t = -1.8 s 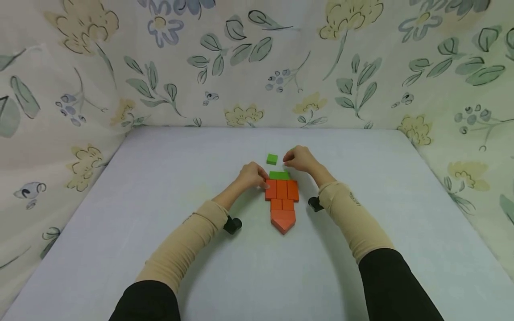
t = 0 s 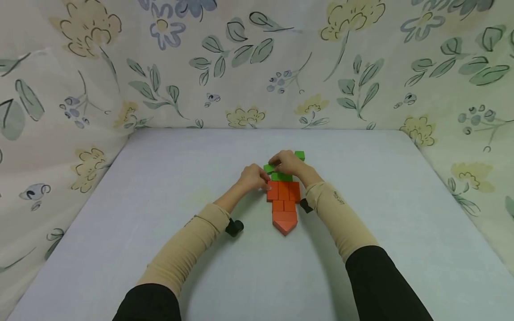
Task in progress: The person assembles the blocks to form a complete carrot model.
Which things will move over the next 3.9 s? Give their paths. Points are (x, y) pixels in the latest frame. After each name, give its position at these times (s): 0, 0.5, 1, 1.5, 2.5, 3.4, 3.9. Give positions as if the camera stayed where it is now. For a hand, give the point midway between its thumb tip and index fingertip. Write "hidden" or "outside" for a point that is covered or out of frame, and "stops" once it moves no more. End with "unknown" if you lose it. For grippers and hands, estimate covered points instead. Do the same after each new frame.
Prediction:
small green cube block: (300, 155) (300, 155) (300, 155) (298, 158) (296, 163) (294, 171) (293, 170)
right hand: (272, 166) (273, 167) (272, 167) (285, 154) (297, 164) (294, 173) (293, 172)

